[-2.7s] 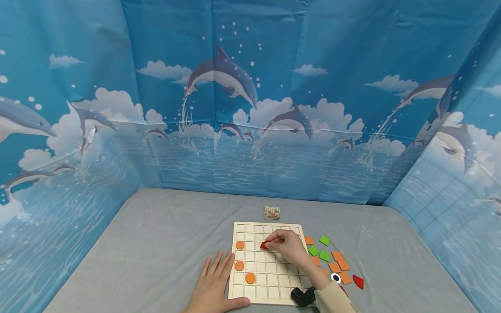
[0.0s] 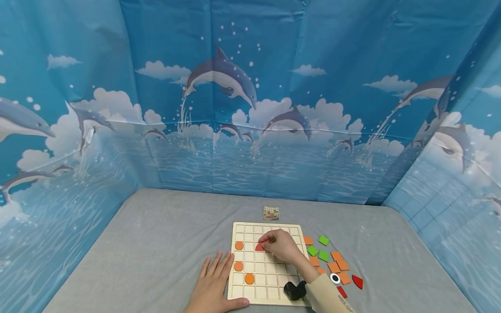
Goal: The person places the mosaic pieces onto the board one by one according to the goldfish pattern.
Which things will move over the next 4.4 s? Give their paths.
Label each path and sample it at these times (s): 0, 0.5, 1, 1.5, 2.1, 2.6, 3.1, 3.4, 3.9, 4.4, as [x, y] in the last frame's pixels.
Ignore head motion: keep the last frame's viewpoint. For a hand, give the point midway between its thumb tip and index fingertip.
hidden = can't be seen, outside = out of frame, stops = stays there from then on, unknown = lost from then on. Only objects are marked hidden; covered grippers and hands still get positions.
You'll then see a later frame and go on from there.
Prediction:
right hand: [267, 245] [268, 246] [272, 249] [294, 245] [316, 253] [319, 262] [320, 262] stops

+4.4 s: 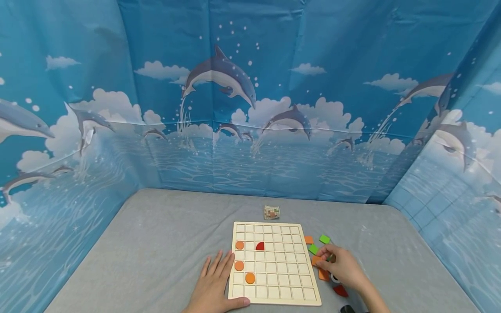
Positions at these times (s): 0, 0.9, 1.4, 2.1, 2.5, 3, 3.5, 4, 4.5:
orange square mosaic piece: [316, 261] [294, 259] [274, 259] [262, 257] stops
right hand: [324, 262] [300, 257] [281, 258] [270, 256] stops

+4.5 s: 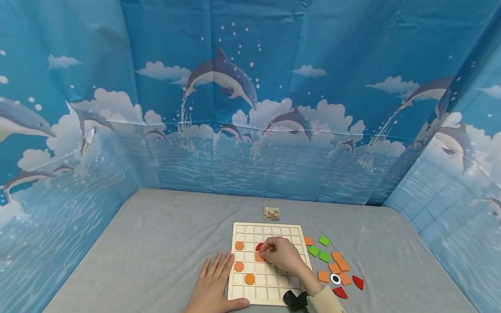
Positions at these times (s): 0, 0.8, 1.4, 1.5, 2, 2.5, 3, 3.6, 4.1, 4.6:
right hand: [268, 254] [276, 258] [299, 262] [302, 263] [317, 270] [324, 272] [324, 274] stops

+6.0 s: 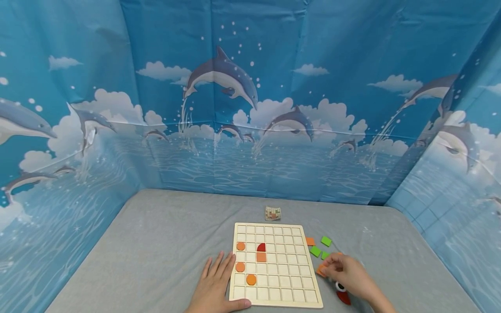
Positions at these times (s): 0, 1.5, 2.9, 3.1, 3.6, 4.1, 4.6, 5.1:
orange square mosaic piece: [322, 271] [278, 258] [271, 258] stops
right hand: [328, 270] [283, 255] [279, 255] [279, 256] [278, 256] [282, 256] [297, 246] [309, 242]

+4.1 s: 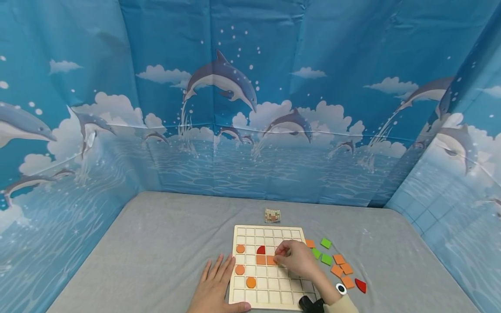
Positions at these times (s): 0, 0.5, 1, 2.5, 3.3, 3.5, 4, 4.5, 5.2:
orange square mosaic piece: [311, 244] [311, 244] [311, 244] [313, 245] [312, 246] [310, 246] [297, 253] [287, 258] [282, 261]
right hand: [282, 258] [296, 248] [308, 243] [318, 246] [321, 245] [319, 244] [305, 251] [295, 255] [291, 258]

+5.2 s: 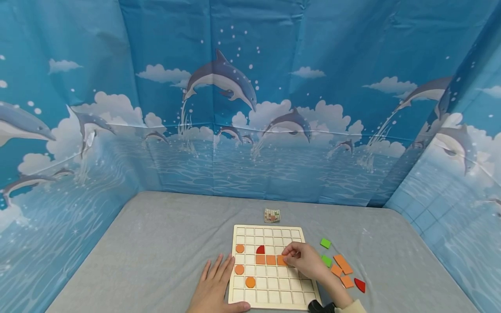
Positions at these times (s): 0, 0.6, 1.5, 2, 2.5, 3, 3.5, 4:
right hand: [290, 257] [289, 258] [289, 262] [300, 265] [320, 273] [332, 281] [338, 287] [345, 289]

